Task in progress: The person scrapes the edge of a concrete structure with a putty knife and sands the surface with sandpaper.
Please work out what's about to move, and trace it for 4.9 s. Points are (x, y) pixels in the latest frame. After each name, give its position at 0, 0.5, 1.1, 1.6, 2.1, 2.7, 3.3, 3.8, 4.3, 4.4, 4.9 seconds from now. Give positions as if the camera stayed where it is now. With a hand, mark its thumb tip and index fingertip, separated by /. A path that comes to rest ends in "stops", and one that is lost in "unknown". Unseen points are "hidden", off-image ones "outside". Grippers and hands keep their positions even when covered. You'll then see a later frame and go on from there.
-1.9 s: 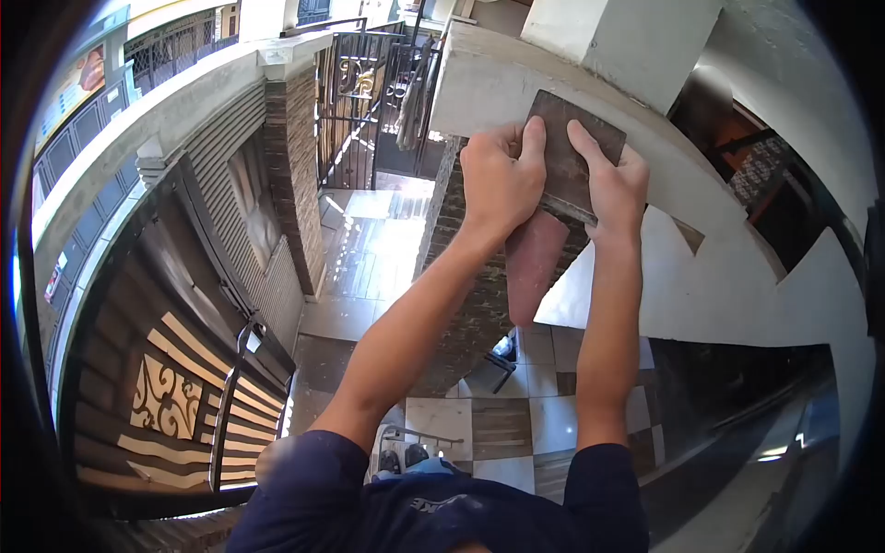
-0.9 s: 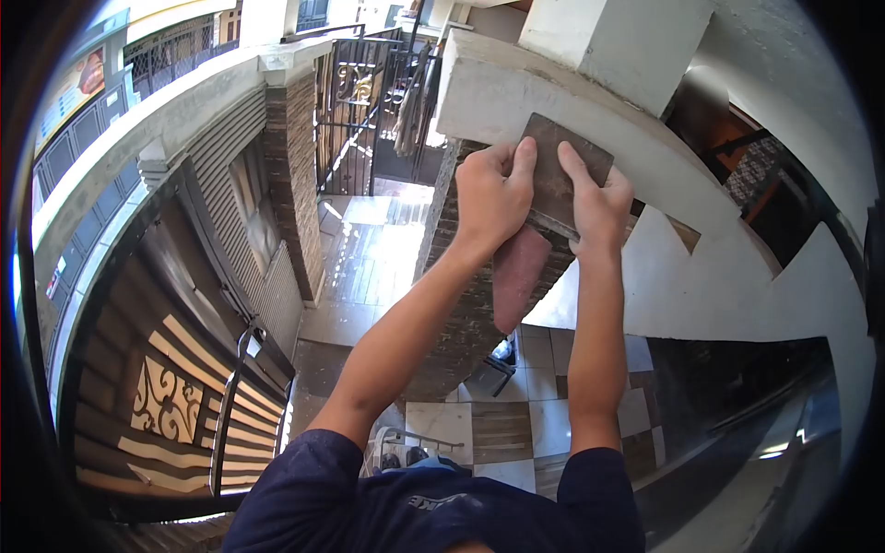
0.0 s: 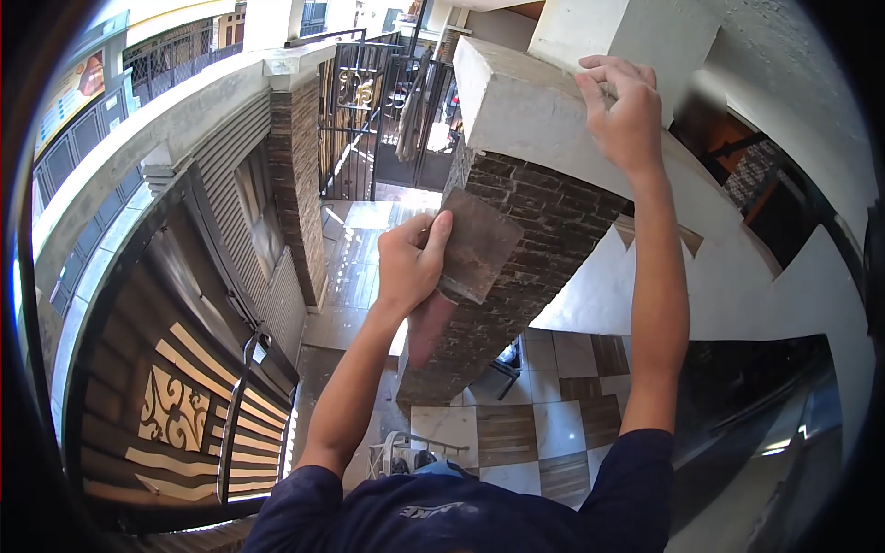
flat metal scraper blade: (474, 246) (424, 279) (570, 171) (574, 171) (582, 169) (577, 175) (572, 174) stops
reddish sandpaper sheet: (429, 325) (395, 366) (524, 261) (531, 260) (537, 258) (535, 264) stops
left hand: (445, 216)/(437, 242) (384, 254)/(389, 278) (556, 135)/(538, 157) (560, 135)/(547, 151) (565, 133)/(548, 153) (559, 138)/(543, 157) (557, 134)/(544, 150) (556, 135)/(546, 159) (557, 139)/(543, 149) (553, 139)/(540, 150) (551, 139)/(540, 160)
right hand: (578, 80)/(582, 82) (469, 252)/(485, 204) (585, 148)/(591, 141) (592, 145)/(591, 142) (596, 147)/(602, 141) (591, 150)/(605, 142) (589, 151)/(595, 146) stops

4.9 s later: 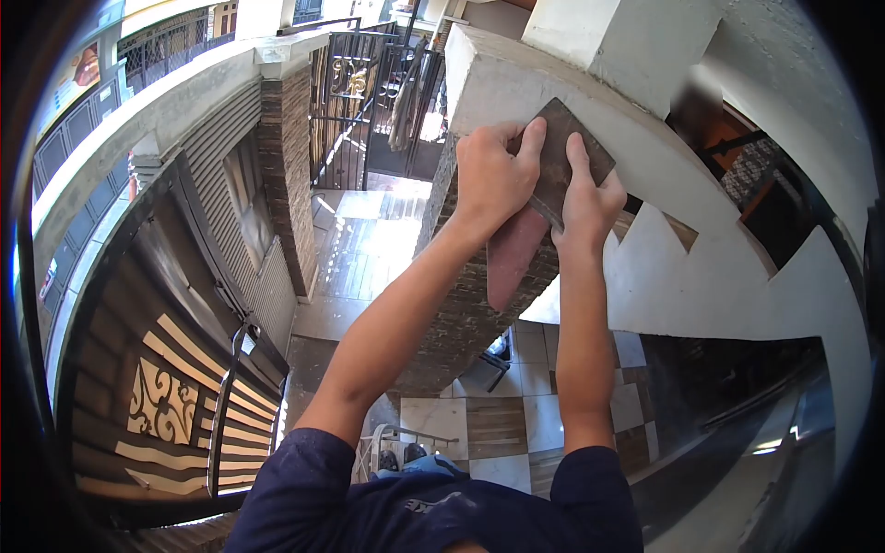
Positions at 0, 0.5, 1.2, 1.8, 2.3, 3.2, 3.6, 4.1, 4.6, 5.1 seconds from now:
flat metal scraper blade: (559, 160) (558, 157) (561, 139) (552, 155) (554, 153) (561, 153) (562, 155) (556, 153) (556, 152) (547, 152)
reddish sandpaper sheet: (514, 254) (513, 256) (516, 238) (510, 255) (509, 250) (508, 243) (513, 247) (507, 249) (506, 248) (498, 247)
left hand: (539, 124)/(528, 146) (540, 118)/(527, 140) (543, 98)/(531, 118) (532, 119)/(521, 136) (537, 113)/(522, 131) (550, 106)/(532, 120) (543, 116)/(530, 136) (540, 112)/(523, 140) (537, 109)/(520, 136) (535, 111)/(517, 124)
right hand: (576, 136)/(588, 130) (575, 132)/(580, 127) (576, 119)/(585, 115) (568, 131)/(585, 125) (574, 127)/(586, 120) (583, 124)/(605, 121) (575, 133)/(595, 128) (575, 129)/(590, 125) (577, 125)/(593, 120) (574, 126)/(586, 121)

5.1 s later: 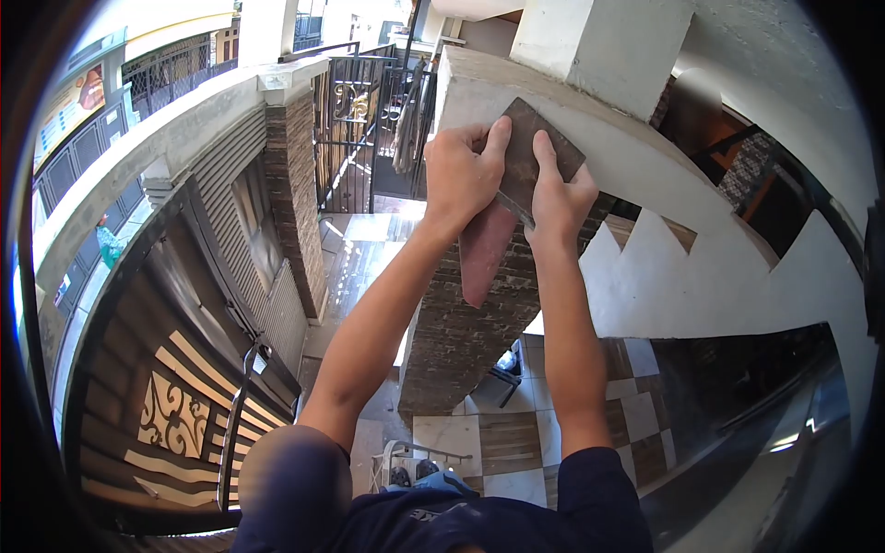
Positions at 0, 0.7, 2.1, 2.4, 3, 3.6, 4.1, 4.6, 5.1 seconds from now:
flat metal scraper blade: (524, 160) (487, 233) (500, 106) (498, 121) (481, 122) (495, 167) (502, 156) (530, 119) (545, 113)
reddish sandpaper sheet: (484, 252) (440, 305) hidden hidden hidden (415, 171) (424, 173) (420, 178) (429, 185)
left hand: (509, 123)/(496, 136) (471, 198)/(461, 214) (499, 113)/(486, 95) (495, 130)/(481, 117) (492, 131)/(469, 124) (492, 109)/(471, 68) (477, 91)/(466, 69) (482, 88)/(471, 76) (485, 74)/(471, 76)
right hand: (546, 133)/(561, 128) (506, 212)/(502, 209) (527, 102)/(530, 93) (517, 114)/(516, 105) (501, 124)/(498, 109) (513, 159)/(511, 146) (512, 149)/(523, 137) (541, 124)/(543, 101) (550, 121)/(546, 86)

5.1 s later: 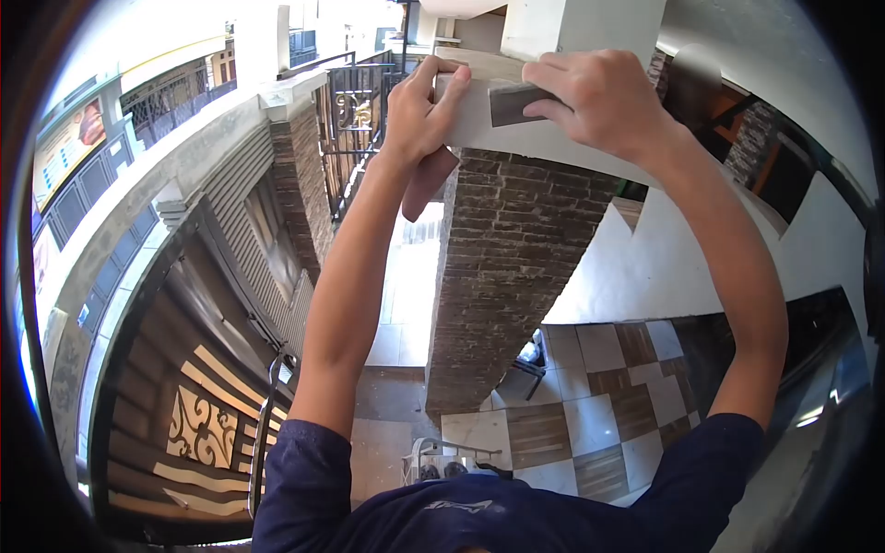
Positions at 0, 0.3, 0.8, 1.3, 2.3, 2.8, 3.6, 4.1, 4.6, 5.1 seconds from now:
flat metal scraper blade: (526, 102) (482, 155) (487, 112) (491, 116) (507, 127) (495, 124) (497, 102) (513, 127) (522, 113) (511, 113)
left hand: (468, 72)/(458, 76) (458, 70)/(457, 72) (461, 74)/(456, 74) (456, 74)/(461, 71) (456, 74)/(460, 72) (451, 71)/(462, 71) (435, 60)/(459, 70) (439, 62)/(460, 67) (452, 72)/(457, 71) (455, 72)/(455, 73)
right hand: (531, 109)/(523, 77) (502, 149)/(502, 133) (493, 119)/(497, 97) (499, 121)/(501, 100) (514, 122)/(513, 101) (503, 125)/(505, 102) (500, 110)/(508, 86) (515, 137)/(514, 105) (533, 109)/(525, 82) (513, 123)/(508, 95)

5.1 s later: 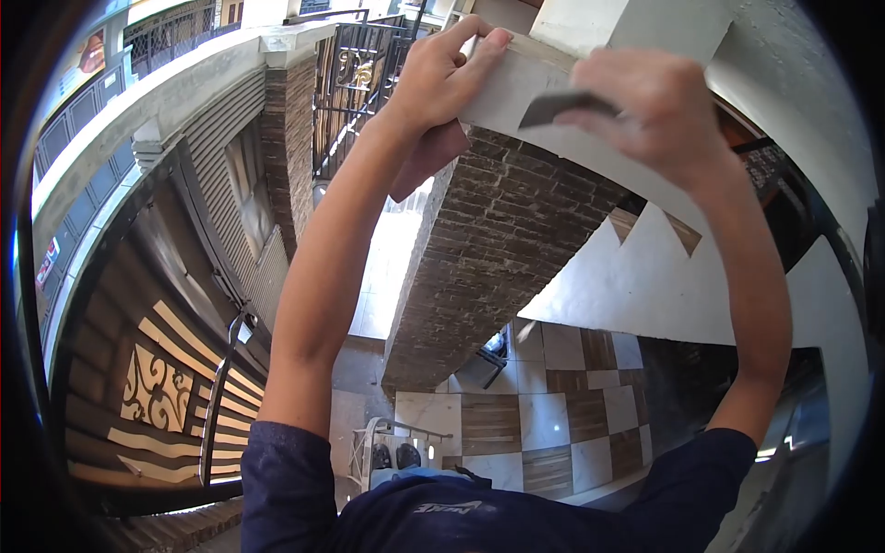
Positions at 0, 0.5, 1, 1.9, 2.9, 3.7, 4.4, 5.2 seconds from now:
flat metal scraper blade: (570, 106) (562, 99) (615, 87) (568, 151) (620, 124) (571, 120) (566, 132) (611, 113)
reddish sandpaper sheet: (429, 158) (422, 156) (417, 154) (431, 158) (445, 163) (420, 163) (410, 157) (412, 159)
left hand: (504, 41)/(498, 42) (499, 43)/(502, 41) (499, 42)/(501, 40) (504, 40)/(504, 38) (504, 37)/(502, 40) (412, 72)/(416, 65) (431, 118)/(444, 109) (503, 48)/(502, 43)
right hand: (568, 118)/(573, 84) (565, 115)/(575, 75) (596, 95)/(637, 88) (571, 157)/(598, 152) (616, 135)/(640, 123) (568, 128)/(602, 117) (562, 138)/(597, 118) (587, 124)/(628, 105)

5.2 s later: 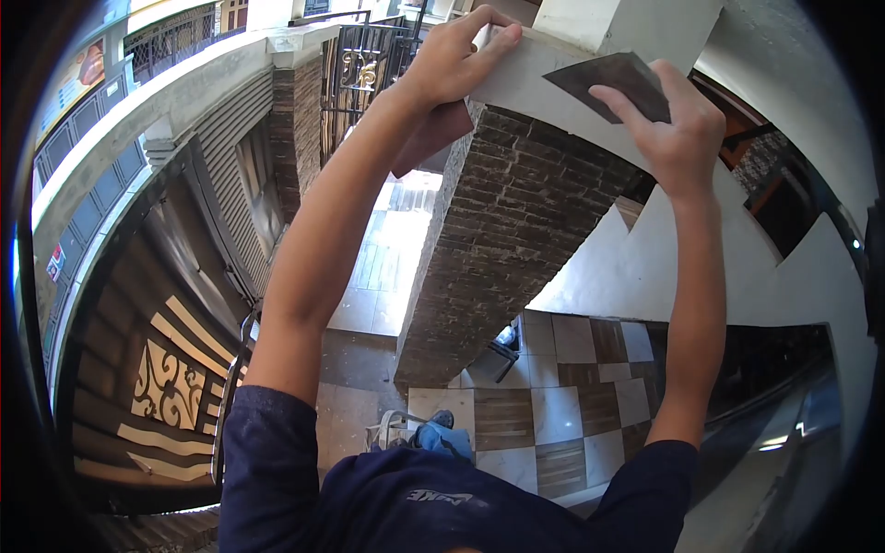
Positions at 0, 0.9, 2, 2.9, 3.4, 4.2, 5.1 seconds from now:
flat metal scraper blade: (614, 86) (555, 118) (515, 152) (571, 109) (568, 142) (575, 139) (533, 123)
left hand: (515, 33)/(513, 30) (518, 22)/(522, 19) (513, 33)/(509, 23) (507, 35)/(509, 24) (506, 36)/(509, 25) (474, 54)/(471, 52) (507, 35)/(508, 26)
right hand: (594, 95)/(628, 78) (561, 124)/(579, 105) (523, 160)/(537, 141) (565, 112)/(597, 108) (568, 141)/(585, 136) (569, 132)/(588, 129) (543, 124)/(560, 117)

